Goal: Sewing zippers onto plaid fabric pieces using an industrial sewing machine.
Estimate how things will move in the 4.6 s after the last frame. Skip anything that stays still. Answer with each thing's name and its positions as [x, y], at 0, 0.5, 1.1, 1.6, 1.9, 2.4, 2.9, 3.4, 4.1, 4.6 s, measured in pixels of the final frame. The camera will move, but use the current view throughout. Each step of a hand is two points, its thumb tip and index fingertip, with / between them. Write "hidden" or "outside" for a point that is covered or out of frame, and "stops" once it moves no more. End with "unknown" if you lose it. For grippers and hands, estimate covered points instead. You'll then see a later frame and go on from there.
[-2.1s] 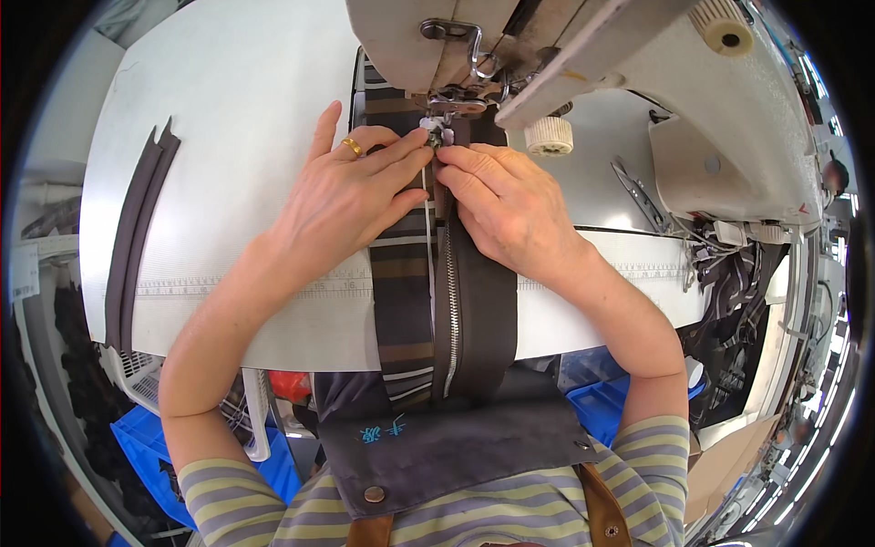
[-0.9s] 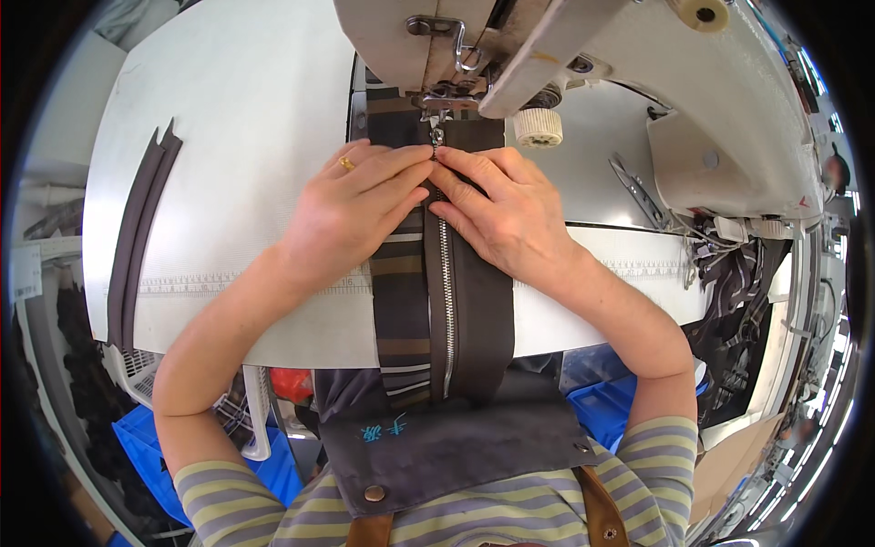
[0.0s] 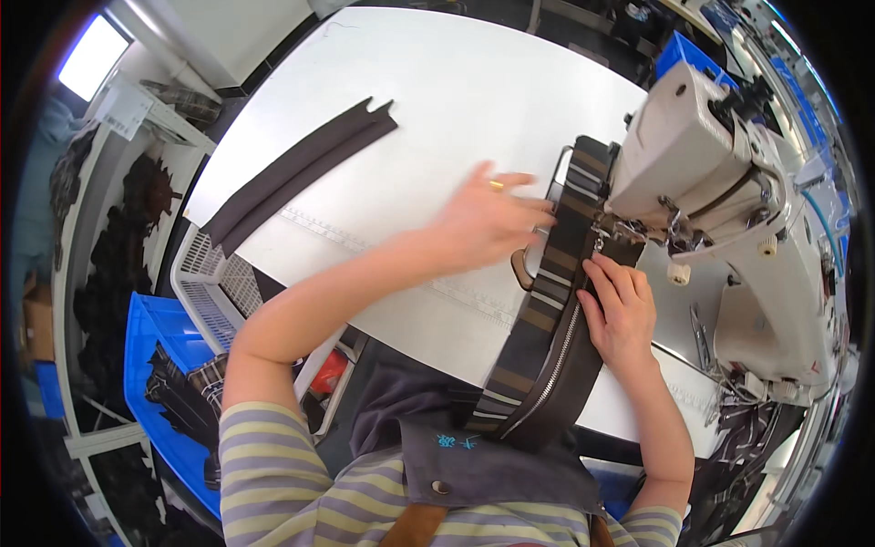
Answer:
plaid fabric panel with zipper: [563, 312] [564, 320] [554, 327] [563, 326] [564, 324] [563, 324] [565, 325] [564, 326] [564, 321] [563, 318]
dark brown fabric strip: [284, 161] [268, 141] [469, 315] [525, 312] stops
left hand: [531, 230]/[539, 220] [294, 78]/[293, 69] [441, 253]/[489, 231] [545, 255]/[582, 244] [544, 253]/[572, 246] [546, 250]/[570, 242] [548, 256]/[577, 247] [546, 257]/[581, 249] [528, 264]/[582, 258] [521, 260]/[583, 249]
right hand: [582, 295]/[590, 263] [582, 295]/[588, 264] [575, 291]/[585, 266] [571, 295]/[588, 269] [570, 295]/[588, 270] [571, 297]/[586, 270] [572, 299]/[585, 270] [572, 296]/[588, 271] [573, 297]/[610, 233] [572, 295]/[606, 245]

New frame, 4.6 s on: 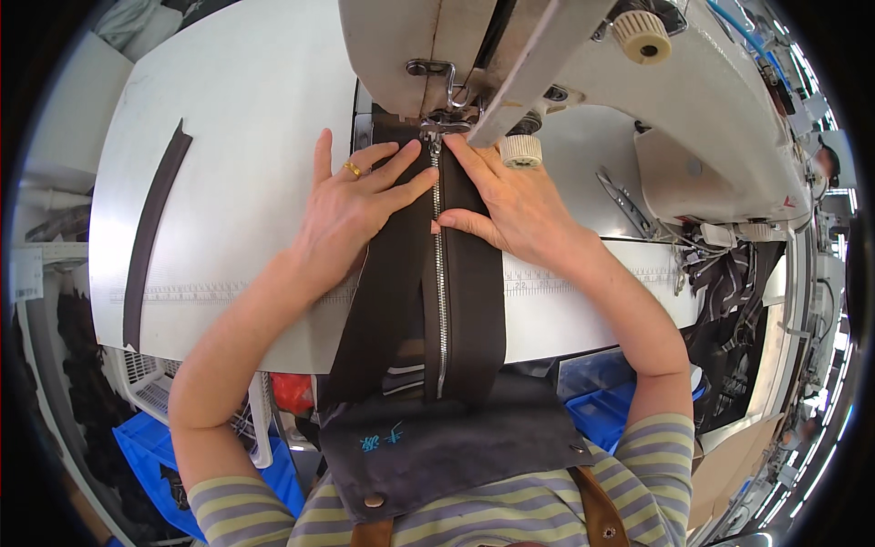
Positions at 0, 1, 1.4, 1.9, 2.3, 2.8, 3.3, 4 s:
left hand: [370, 213]/[428, 169] [410, 217]/[426, 170] [406, 218]/[425, 166] [408, 221]/[427, 170] [405, 210]/[427, 164] [408, 212]/[429, 164] [401, 208]/[430, 164] [385, 204]/[428, 165]
right hand: [437, 225]/[458, 150] [809, 201]/[801, 194] [813, 254]/[798, 223] [435, 125]/[431, 120] [474, 135]/[482, 132] [447, 138]/[448, 121] [484, 126]/[490, 126] [454, 155]/[451, 147]

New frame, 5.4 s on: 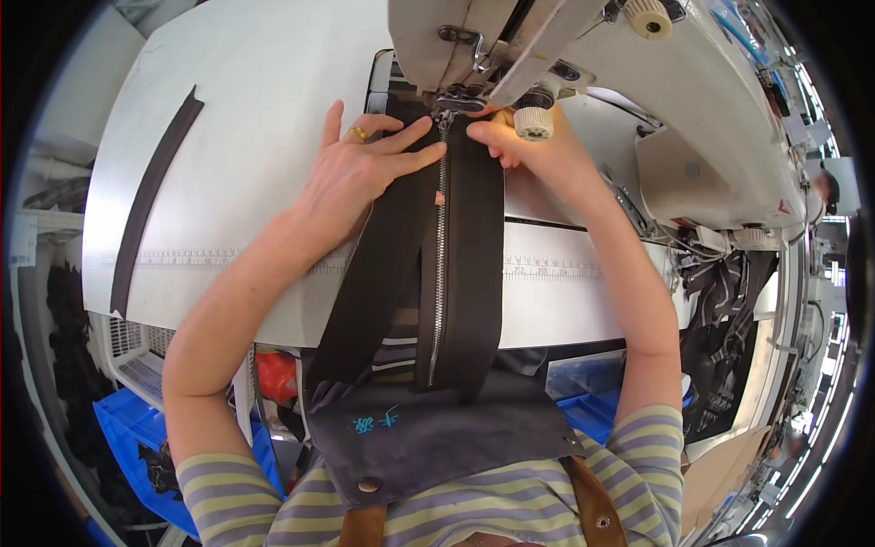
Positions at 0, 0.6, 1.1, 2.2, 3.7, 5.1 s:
dark brown fabric strip: [386, 243] [394, 243] [392, 242] [390, 236] [389, 232] [407, 232]
left hand: [390, 183]/[435, 147] [377, 188]/[440, 153] [380, 186]/[438, 151] [376, 173]/[435, 139] [353, 309]/[408, 306] [416, 184]/[424, 151]
right hand: [477, 116]/[470, 126] [451, 135]/[450, 125] [452, 134]/[455, 126] [476, 140]/[469, 118] [457, 328]/[443, 301] [447, 361]/[429, 331]

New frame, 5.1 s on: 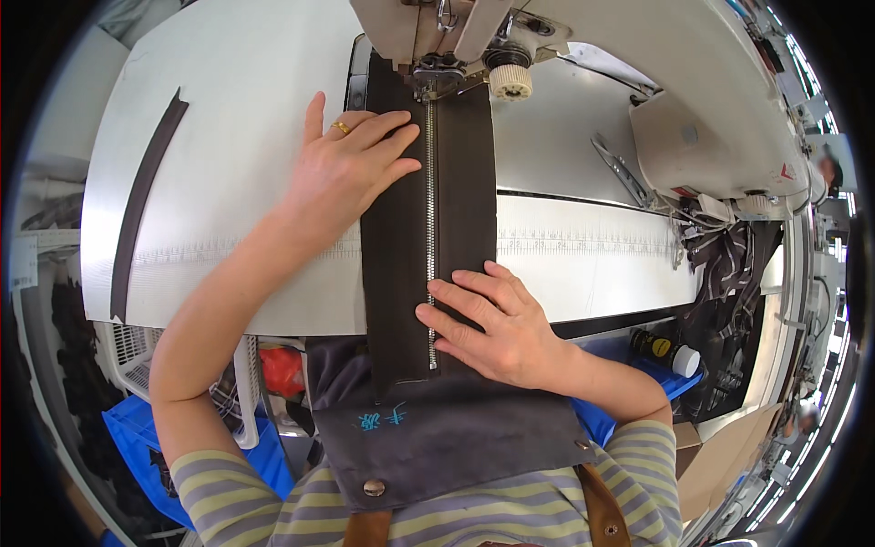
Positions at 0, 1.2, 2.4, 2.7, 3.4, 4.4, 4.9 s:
plaid fabric panel with zipper: [433, 198] [438, 148] [431, 181] [430, 166] [423, 164] [416, 165] [405, 136]
dark brown fabric strip: [396, 212] [394, 162] [387, 91] [384, 84] [386, 67] hidden hidden
left hand: [403, 162]/[408, 128] [430, 200]/[424, 132] [405, 165]/[414, 130] [399, 157]/[410, 114] [406, 122]/[411, 106] [411, 106]/[412, 102] [408, 95]/[413, 94]
right hand: [446, 343]/[424, 312] [454, 312]/[429, 279] [468, 154]/[428, 135] [482, 120]/[477, 117] [424, 117]/[435, 116] [429, 115]/[436, 99] [397, 199]/[389, 173]

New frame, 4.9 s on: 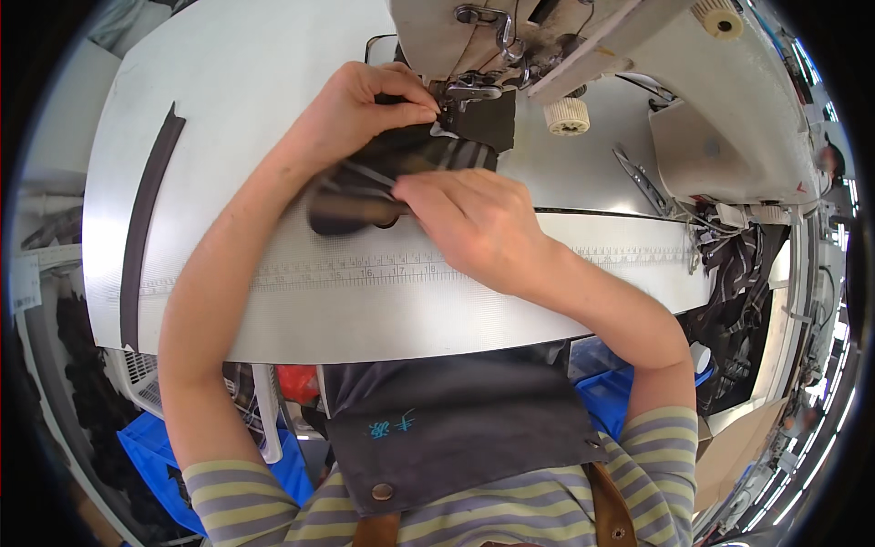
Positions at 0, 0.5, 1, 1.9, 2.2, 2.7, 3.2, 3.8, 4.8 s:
plaid fabric panel with zipper: [424, 153] [432, 171] [405, 189] [438, 184] [437, 184] [439, 171] [448, 162] [434, 160] [440, 157]
left hand: [423, 107]/[428, 106] [421, 114]/[421, 112] [422, 120]/[423, 114] [414, 136]/[427, 129] [409, 136]/[425, 129] [400, 128]/[424, 118] [403, 124]/[427, 116] [394, 124]/[414, 121] [396, 125]/[418, 119]
right hand: [419, 221]/[410, 196] [451, 281]/[440, 239] [421, 242]/[419, 165] [486, 162]/[449, 132] [487, 159]/[448, 133] [484, 146]/[447, 126] [504, 150]/[473, 130] [804, 208]/[790, 185] [819, 237]/[813, 223]

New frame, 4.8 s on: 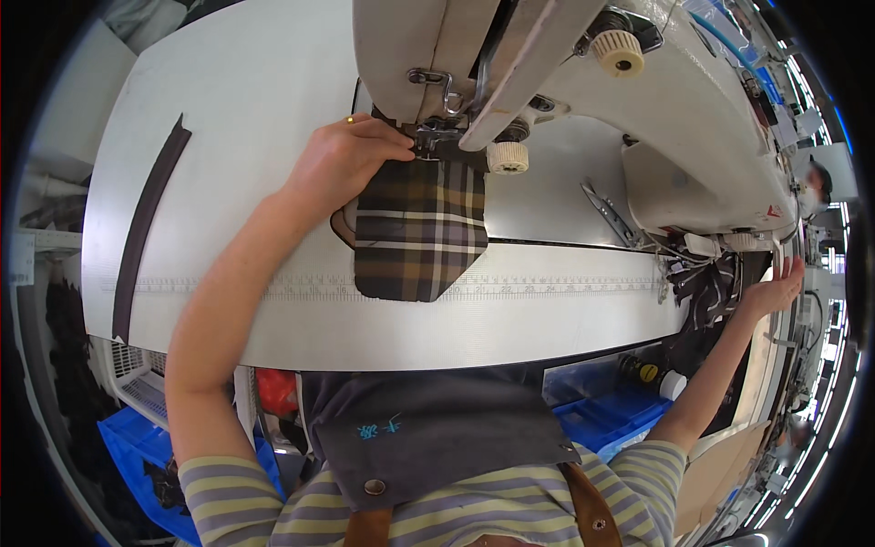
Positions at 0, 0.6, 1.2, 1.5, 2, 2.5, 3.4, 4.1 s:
plaid fabric panel with zipper: [421, 189] [383, 119] [352, 117] [316, 244] [306, 255] [317, 255] [157, 436] [199, 497]
dark brown fabric strip: hidden [335, 82] [291, 116] [259, 224] [264, 259] [293, 286] [164, 472] [206, 515]
metal thread snips: [610, 215] [634, 203] [626, 208] [620, 222] [433, 299] [494, 227] hidden [580, 184]
left hand: [383, 156]/[404, 151] [392, 172]/[394, 167] [391, 158]/[396, 141] [350, 340]/[350, 329] [351, 385]/[358, 373] [211, 322]/[205, 271] [133, 470]/[123, 459] [239, 344]/[227, 343]
right hand: [801, 267]/[796, 253] [634, 207]/[631, 196] [614, 201]/[629, 190] [602, 217]/[620, 203] [441, 305]/[445, 286] [502, 237]/[504, 188] [485, 255]/[473, 207] [591, 203]/[590, 179]

